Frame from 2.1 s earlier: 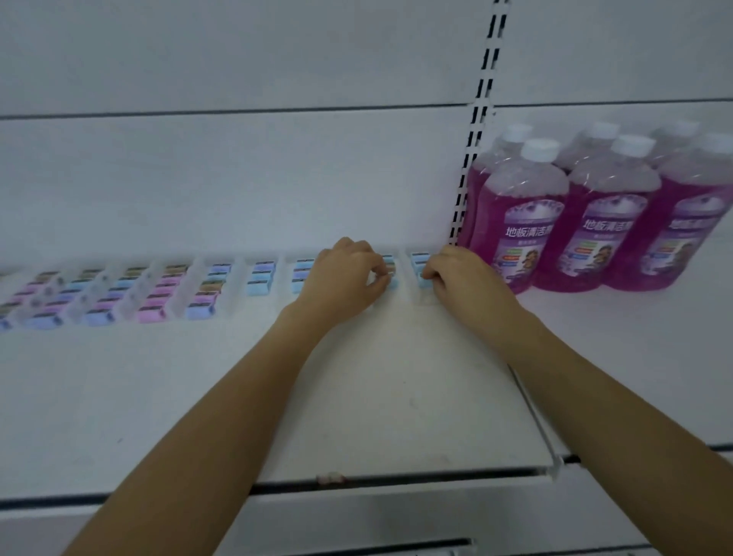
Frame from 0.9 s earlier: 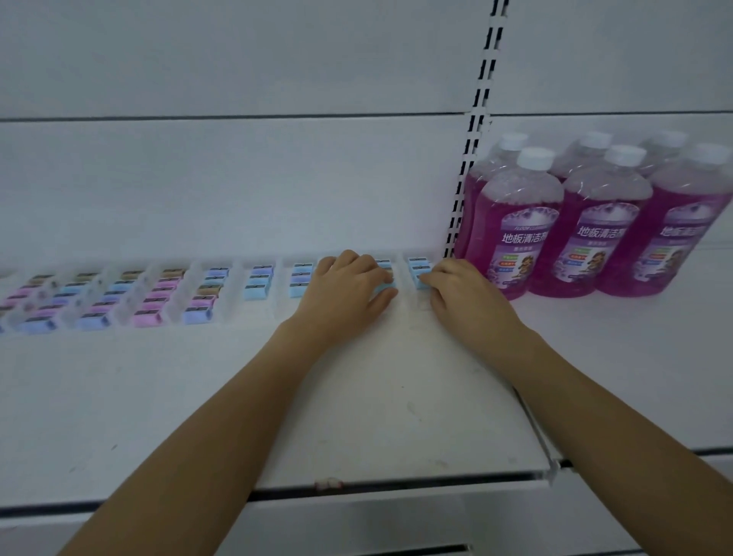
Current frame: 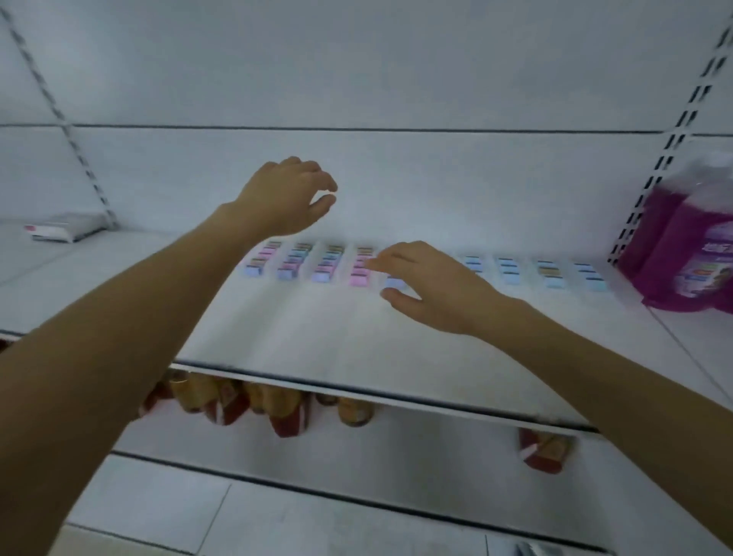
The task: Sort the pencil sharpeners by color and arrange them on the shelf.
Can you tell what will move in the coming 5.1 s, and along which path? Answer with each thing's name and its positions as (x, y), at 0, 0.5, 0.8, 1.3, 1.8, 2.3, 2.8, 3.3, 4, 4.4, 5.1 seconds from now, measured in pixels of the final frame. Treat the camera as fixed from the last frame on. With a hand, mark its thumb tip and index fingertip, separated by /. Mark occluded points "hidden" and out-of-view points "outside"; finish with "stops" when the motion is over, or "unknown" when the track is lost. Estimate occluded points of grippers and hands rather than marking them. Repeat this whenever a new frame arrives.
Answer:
brown pencil sharpener: hidden (174, 251) (174, 251) (162, 244) (151, 239) (164, 251) (158, 249) (166, 244) (235, 246) (372, 256) (437, 217)
lavender-blue pencil sharpener: hidden (179, 264) (179, 264) (192, 260) (175, 248) (186, 251) (179, 249) (179, 243) (286, 282) (437, 307) (483, 240)
left hand: (333, 191)/(335, 180) (89, 240)/(118, 229) (126, 247)/(162, 237) (170, 254)/(177, 251) (153, 243)/(153, 230) (165, 257)/(168, 249) (162, 251)/(171, 247) (164, 254)/(175, 237) (254, 251)/(232, 247) (386, 265)/(378, 263) (435, 222)/(444, 200)
right hand: (380, 287)/(366, 261) (183, 287)/(187, 265) (177, 270)/(184, 258) (182, 257)/(188, 246) (182, 254)/(168, 245) (183, 260)/(182, 242) (170, 257)/(182, 242) (185, 252)/(173, 239) (283, 290)/(288, 277) (429, 311)/(434, 296) (480, 243)/(477, 233)

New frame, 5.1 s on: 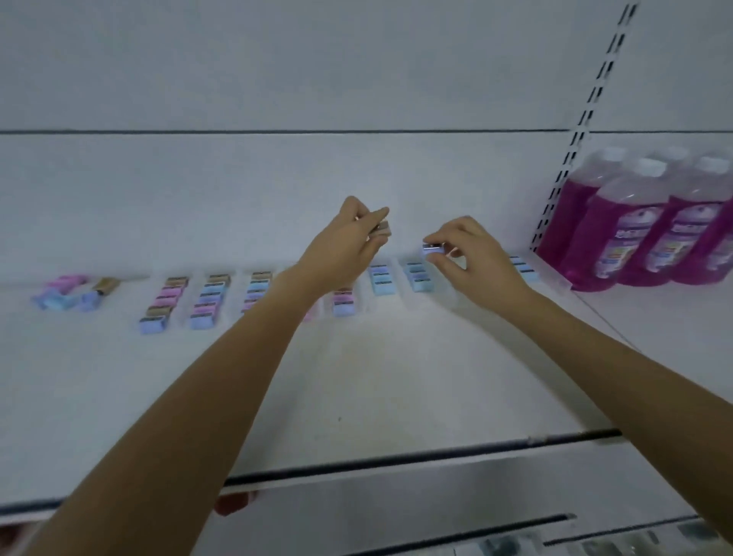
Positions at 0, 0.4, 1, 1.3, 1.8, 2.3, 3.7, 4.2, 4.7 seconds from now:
brown pencil sharpener: (381, 229) (387, 282) (393, 299) stops
lavender-blue pencil sharpener: (433, 249) (425, 283) (425, 295) stops
lavender-blue pencil sharpener: hidden hidden hidden hidden hidden hidden (21, 303) (25, 304) outside
light blue pencil sharpener: hidden hidden hidden hidden hidden hidden (65, 303) (65, 303) (24, 309)
left hand: (381, 235)/(384, 209) (393, 282)/(380, 278) (393, 296)/(383, 294) (386, 292)/(382, 293) (387, 288)/(383, 291) (377, 265)/(368, 269) outside/(21, 275) (27, 307)/(51, 289) outside
right hand: (431, 252)/(424, 241) (420, 285)/(420, 279) (431, 290)/(432, 290) (432, 289)/(431, 291) (433, 289)/(431, 291) (439, 272)/(429, 268) (65, 302)/(67, 280) (82, 309)/(83, 300) outside/(32, 301)

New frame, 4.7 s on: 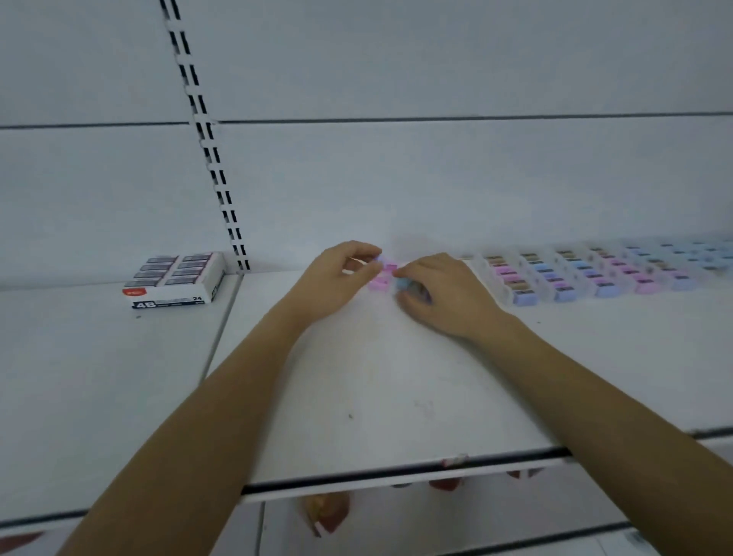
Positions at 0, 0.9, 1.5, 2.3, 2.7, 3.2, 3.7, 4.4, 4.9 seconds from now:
lavender-blue pencil sharpener: (373, 259) (356, 250) (369, 255) (643, 246) outside outside outside outside outside
light blue pencil sharpener: (403, 283) (403, 282) (430, 268) (681, 310) outside outside outside outside outside
left hand: (379, 261)/(382, 252) (358, 257)/(362, 242) (372, 268)/(376, 246) (587, 244)/(584, 229) outside outside outside outside outside
right hand: (398, 293)/(395, 277) (406, 286)/(399, 277) (426, 284)/(417, 251) (655, 312)/(634, 294) outside outside outside outside outside

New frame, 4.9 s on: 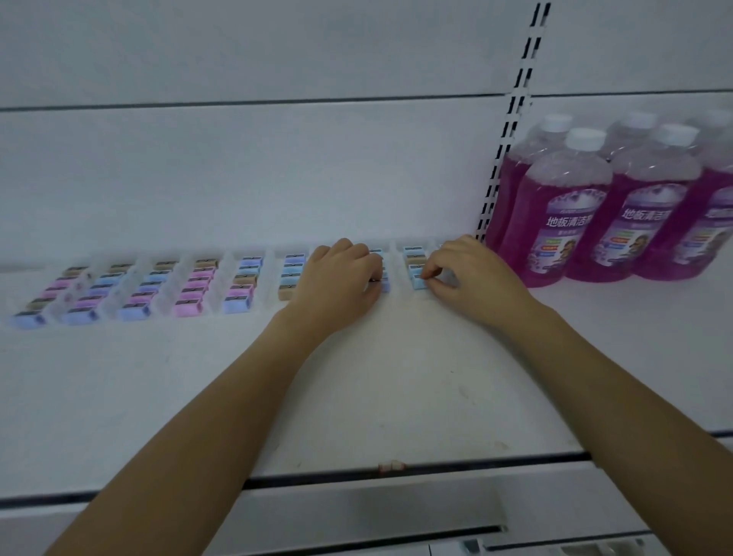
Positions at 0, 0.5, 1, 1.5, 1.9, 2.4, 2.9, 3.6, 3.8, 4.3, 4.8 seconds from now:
pink pencil sharpener: outside outside outside outside outside outside outside outside outside (33, 274) (286, 275)
brown pencil sharpener: outside outside outside outside outside outside outside outside outside (79, 342) (367, 329)
left hand: (381, 269)/(376, 268) (381, 269)/(373, 266) (235, 195)/(230, 193) outside outside outside outside outside outside (61, 286)/(6, 271) (298, 289)/(281, 271)
right hand: (429, 277)/(423, 280) (431, 269)/(423, 262) (357, 276)/(345, 267) outside outside outside outside outside outside (64, 340)/(68, 339) (341, 331)/(353, 309)

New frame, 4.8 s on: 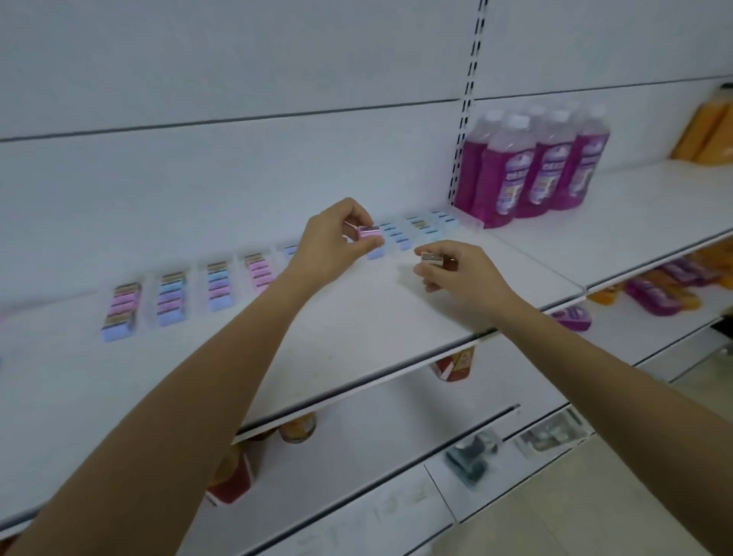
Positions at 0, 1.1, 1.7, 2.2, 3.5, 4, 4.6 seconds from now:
pink pencil sharpener: (369, 233) (411, 216) (411, 221) (405, 207) (351, 267) stops
brown pencil sharpener: (433, 258) (460, 220) (455, 230) (458, 229) stops
left hand: (380, 241)/(368, 229) (415, 214)/(408, 209) (416, 219)/(407, 215) (411, 206)/(401, 202) (350, 260)/(342, 262) (347, 258)/(340, 260) (346, 239)/(333, 239)
right hand: (414, 265)/(413, 252) (466, 216)/(457, 212) (461, 223)/(455, 224) (468, 216)/(457, 216) (380, 248)/(362, 255) (379, 249)/(362, 256) (379, 247)/(363, 245)

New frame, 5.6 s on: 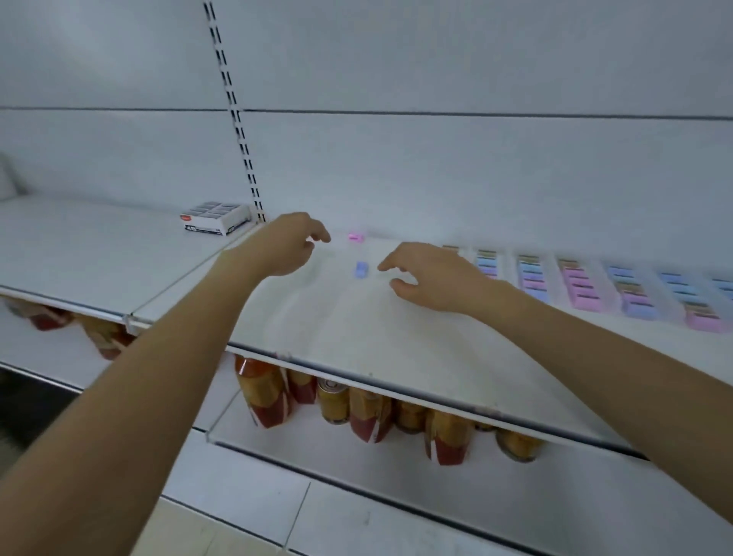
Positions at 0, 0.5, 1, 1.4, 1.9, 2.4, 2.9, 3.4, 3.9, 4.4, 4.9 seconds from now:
pink pencil sharpener: (356, 237) (354, 235) (341, 223) (342, 217) (344, 220) (468, 227) (729, 283) outside outside outside outside
lavender-blue pencil sharpener: (362, 269) (363, 267) (369, 243) (386, 241) (377, 255) (489, 297) outside outside outside outside outside
left hand: (306, 237)/(326, 234) (358, 239)/(359, 234) (341, 231)/(343, 211) (343, 222)/(350, 211) (351, 222)/(361, 210) (469, 232)/(478, 219) outside outside outside outside outside
right hand: (392, 276)/(378, 262) (357, 268)/(356, 266) (365, 244)/(361, 223) (382, 241)/(379, 218) (369, 257)/(366, 243) (473, 299)/(477, 284) outside outside outside outside outside

